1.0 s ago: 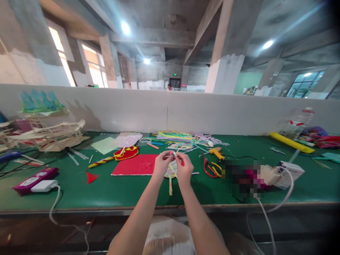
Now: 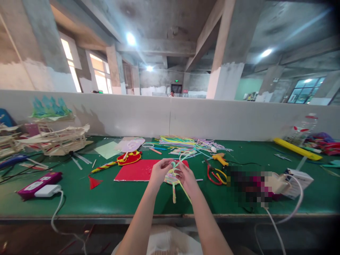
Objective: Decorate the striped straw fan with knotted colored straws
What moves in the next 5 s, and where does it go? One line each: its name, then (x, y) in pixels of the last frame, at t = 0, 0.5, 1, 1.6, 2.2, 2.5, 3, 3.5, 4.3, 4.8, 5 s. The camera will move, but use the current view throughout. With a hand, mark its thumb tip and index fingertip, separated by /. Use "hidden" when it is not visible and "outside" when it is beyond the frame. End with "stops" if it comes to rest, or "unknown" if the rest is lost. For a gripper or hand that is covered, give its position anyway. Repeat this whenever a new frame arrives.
pale pink straw: (180, 159) (180, 159) (181, 159) (182, 159) (181, 160) (182, 159) (176, 151) (180, 156) (179, 154) (198, 133) (189, 136)
left hand: (175, 165)/(174, 161) (176, 166)/(173, 161) (176, 165)/(173, 164) (178, 167)/(175, 163) (178, 169)/(177, 166) (178, 168)/(176, 165) (165, 155)/(164, 153) (171, 155)/(171, 154) (171, 153)/(170, 152) (175, 153)/(174, 153) (178, 152)/(177, 152)
right hand: (180, 163)/(176, 162) (181, 164)/(178, 162) (180, 165)/(179, 164) (182, 167)/(183, 165) (182, 167)/(181, 164) (182, 165)/(184, 163) (191, 153)/(190, 154) (190, 152)/(193, 155) (189, 150)/(190, 151) (203, 126)/(203, 126) (196, 127)/(195, 128)

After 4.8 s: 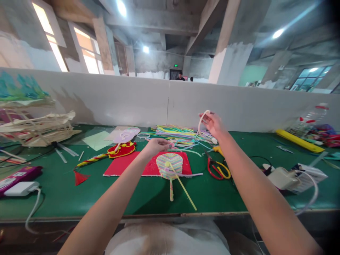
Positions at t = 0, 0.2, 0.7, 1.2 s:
pale pink straw: (200, 122) (191, 125) (184, 137) (182, 130)
right hand: (207, 114)/(207, 114) (199, 115)/(198, 115) (177, 156)/(177, 149) (174, 152)/(178, 148)

